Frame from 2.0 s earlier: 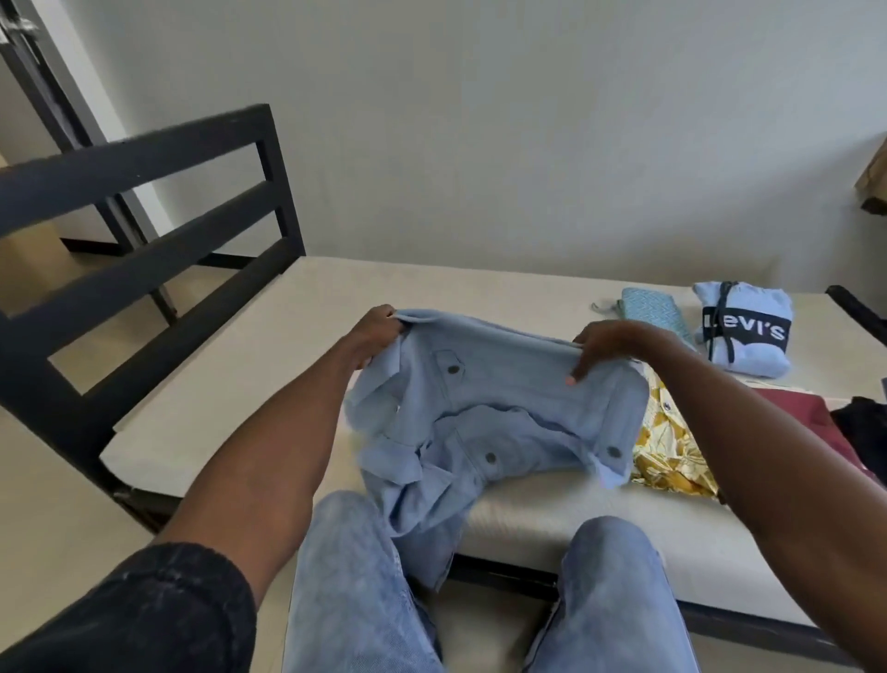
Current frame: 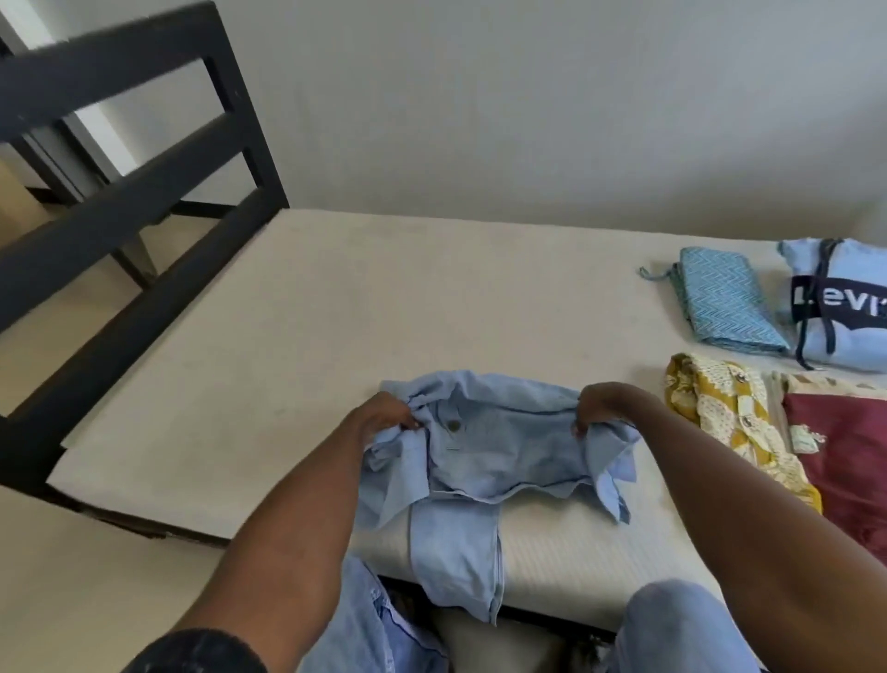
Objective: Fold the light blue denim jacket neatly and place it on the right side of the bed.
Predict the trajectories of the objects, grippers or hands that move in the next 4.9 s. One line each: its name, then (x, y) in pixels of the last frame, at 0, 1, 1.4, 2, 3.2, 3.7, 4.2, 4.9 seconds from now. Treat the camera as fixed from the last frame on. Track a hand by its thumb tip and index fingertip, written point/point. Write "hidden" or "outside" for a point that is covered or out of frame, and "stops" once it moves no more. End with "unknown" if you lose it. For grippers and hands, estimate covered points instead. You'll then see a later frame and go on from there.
light blue denim jacket: (492, 441) (500, 160) (474, 376) (474, 406) (485, 407) (487, 409) (499, 418) (515, 415)
left hand: (411, 425)/(409, 419) (365, 164)/(362, 153) (380, 465)/(394, 436) (381, 559)/(355, 553) (391, 461)/(375, 471) (381, 475)/(358, 458) (514, 364)/(504, 338) (537, 364)/(525, 336)
right hand: (577, 436)/(592, 425) (615, 204)/(631, 199) (607, 454)/(600, 441) (593, 506)/(595, 500) (612, 507)/(648, 510) (604, 498)/(604, 486) (623, 365)/(625, 373) (628, 322)/(635, 304)

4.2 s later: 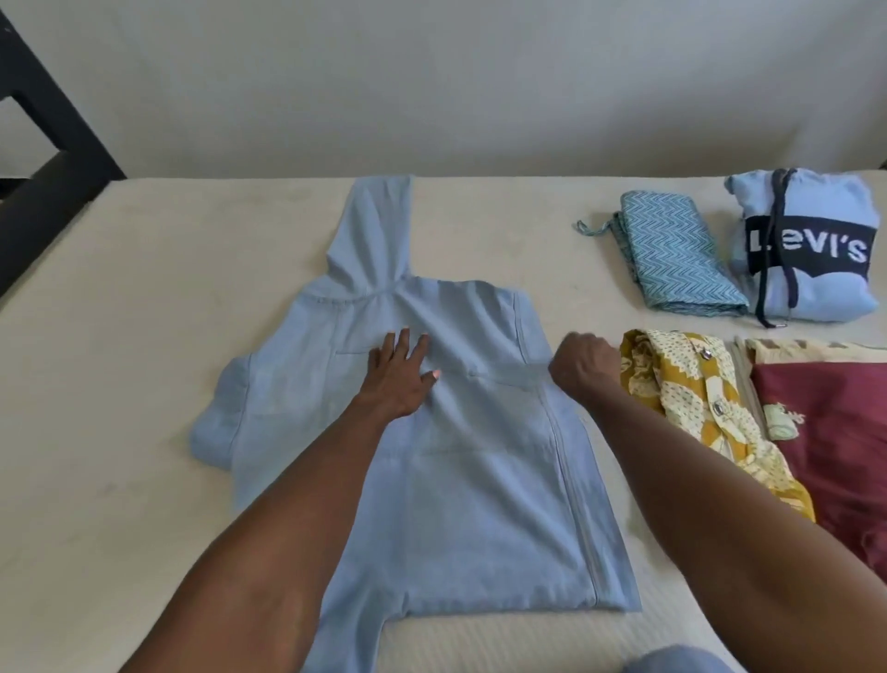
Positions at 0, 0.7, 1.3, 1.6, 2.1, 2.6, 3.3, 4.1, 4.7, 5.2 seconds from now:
light blue denim jacket: (423, 444) (444, 433) (428, 420) (433, 437) (439, 452) (426, 456) (430, 448) (434, 369) (428, 379) (431, 382)
left hand: (435, 368)/(420, 334) (465, 363)/(447, 327) (427, 514)/(408, 497) (469, 601)/(481, 562) (276, 607)/(229, 594) (267, 591)/(280, 558) (258, 604)/(290, 579) (305, 359)/(322, 346) (331, 441)/(329, 443) (321, 410)/(317, 415)
right hand: (570, 353)/(573, 363) (571, 295)/(577, 271) (580, 486)/(623, 467) (607, 573)/(609, 576) (605, 598)/(601, 576) (569, 634)/(555, 601) (612, 599)/(595, 587) (592, 368)/(583, 369) (563, 439)/(630, 463) (616, 464)/(623, 431)

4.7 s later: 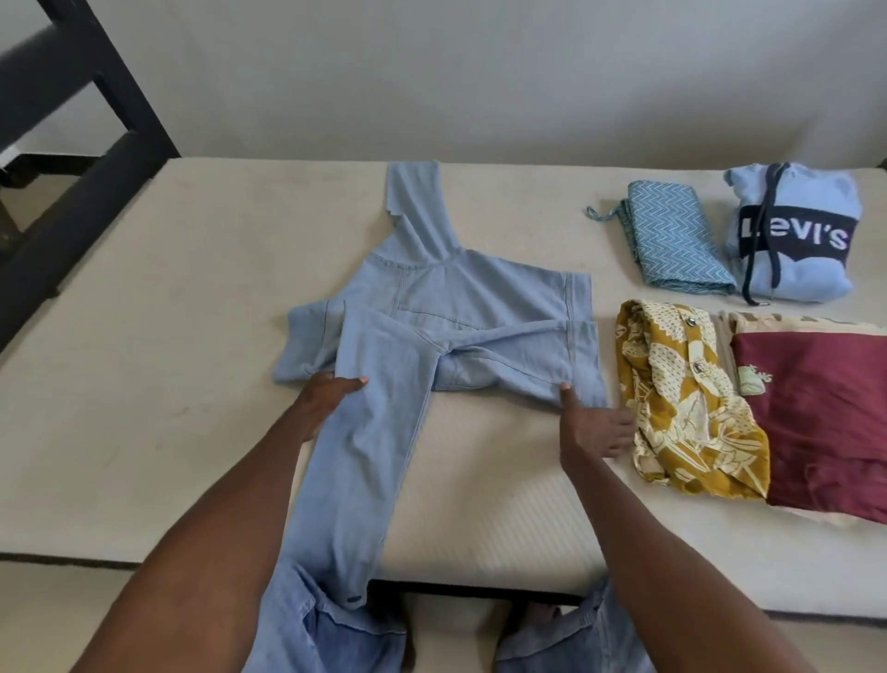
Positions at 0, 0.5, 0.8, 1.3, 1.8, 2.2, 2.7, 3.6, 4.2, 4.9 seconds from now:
left hand: (369, 378)/(366, 381) (362, 352)/(356, 360) (363, 361)/(352, 372) (345, 440)/(359, 448) (341, 250)/(347, 250) (367, 336)/(351, 341) (342, 341)/(333, 352) (333, 383)/(322, 408) (320, 391)/(312, 375) (368, 390)/(363, 368)
right hand: (563, 386)/(619, 409) (606, 406)/(614, 380) (548, 417)/(550, 400) (353, 510)/(358, 494) (483, 280)/(488, 265) (515, 381)/(501, 372) (564, 372)/(588, 383) (587, 392)/(598, 404) (591, 410)/(599, 384) (517, 368)/(515, 371)

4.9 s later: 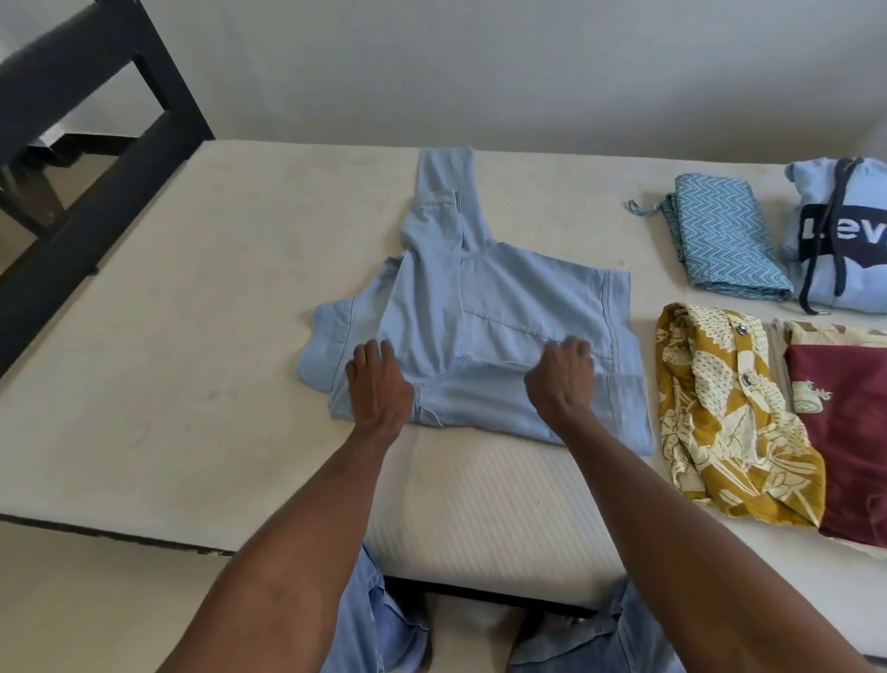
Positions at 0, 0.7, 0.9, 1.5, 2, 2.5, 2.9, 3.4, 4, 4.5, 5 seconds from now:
left hand: (393, 384)/(389, 361) (424, 364)/(423, 329) (425, 365)/(425, 330) (404, 398)/(409, 403) (393, 438)/(399, 437) (357, 425)/(381, 401) (365, 347)/(372, 365) (375, 342)/(357, 356) (444, 380)/(434, 361) (434, 394)/(416, 362) (427, 382)/(416, 351)
right hand: (549, 370)/(546, 373) (438, 242)/(440, 250) (423, 203)/(428, 212) (475, 438)/(455, 430) (465, 527)/(456, 507) (418, 478)/(426, 473) (408, 299)/(420, 273) (576, 343)/(578, 339) (588, 396)/(623, 403) (603, 419)/(622, 391) (563, 407)/(597, 390)

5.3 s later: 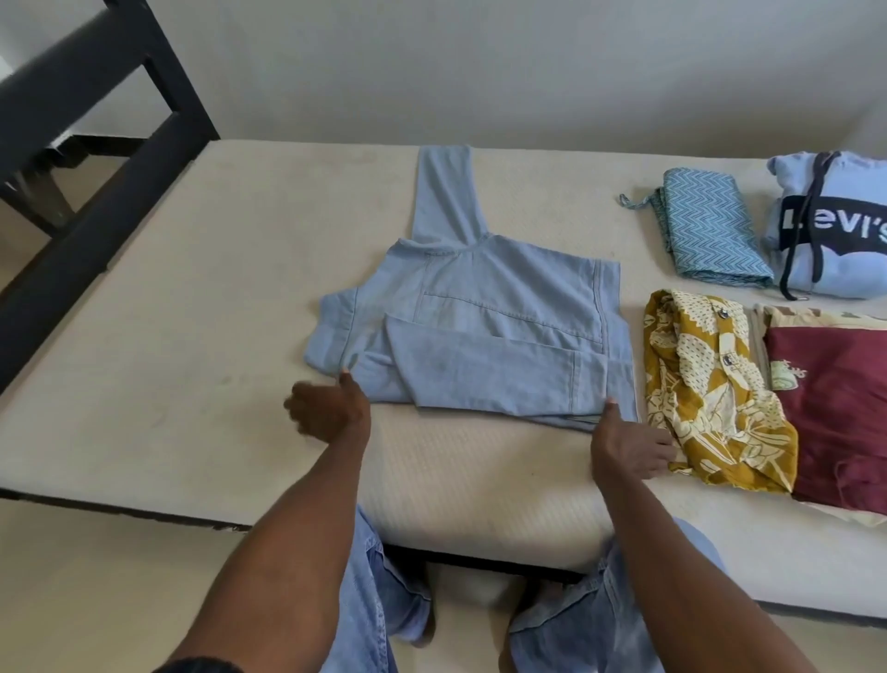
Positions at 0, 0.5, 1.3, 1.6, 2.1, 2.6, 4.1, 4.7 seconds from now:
light blue denim jacket: (478, 333) (480, 334) (488, 347) (488, 347) (506, 352) (500, 337) (465, 367) (448, 365)
left hand: (344, 371)/(304, 391) (374, 396)/(365, 395) (423, 328)/(423, 333) (461, 275)/(463, 272) (471, 238)/(483, 232) (441, 249)/(434, 248) (406, 348)/(390, 322) (328, 331)/(331, 323)
right hand: (612, 398)/(658, 440) (597, 419)/(615, 423) (598, 346)/(597, 343) (584, 286)/(584, 279) (596, 266)/(597, 266) (622, 262)/(615, 264) (426, 268)/(459, 277) (344, 257)/(349, 251)

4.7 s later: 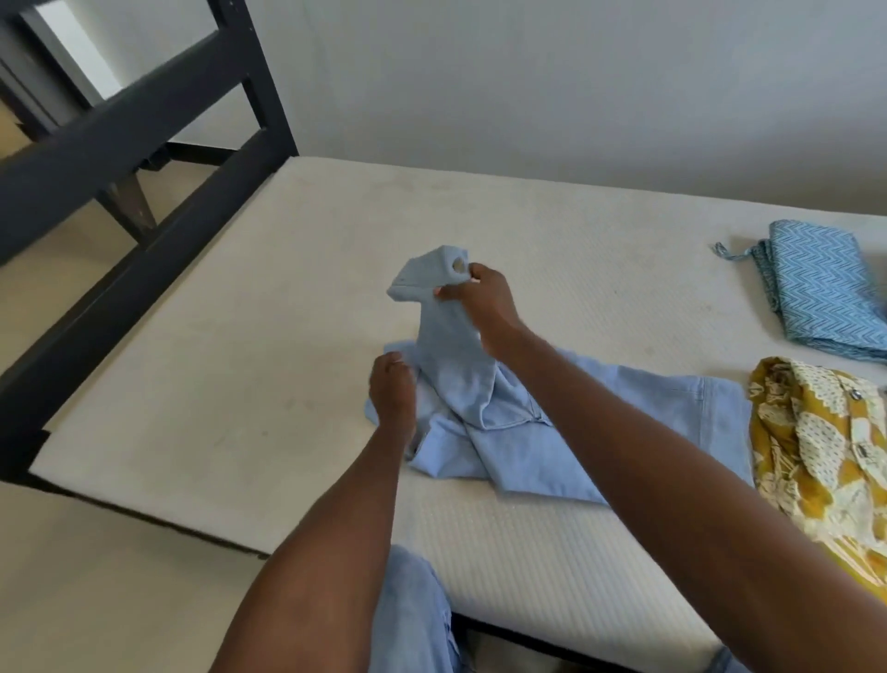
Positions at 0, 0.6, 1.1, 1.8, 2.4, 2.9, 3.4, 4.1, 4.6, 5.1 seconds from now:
light blue denim jacket: (541, 423) (559, 455) (540, 467) (561, 440) (572, 425) stops
left hand: (404, 365)/(407, 356) (336, 490)/(339, 493) (396, 435)/(455, 406) (428, 375)/(428, 373) (446, 380)/(438, 389) (494, 364)/(475, 346) (526, 401)/(521, 377) (521, 388)/(509, 373) (672, 441)/(641, 392) (752, 545)/(694, 443)
right hand: (439, 294)/(443, 287) (364, 601)/(371, 591) (421, 654)/(417, 623) (570, 299)/(580, 281) (574, 270)/(584, 270) (598, 283)/(614, 270) (663, 419)/(665, 425) (614, 429)/(632, 402) (689, 395)/(681, 392) (699, 383)/(714, 394)

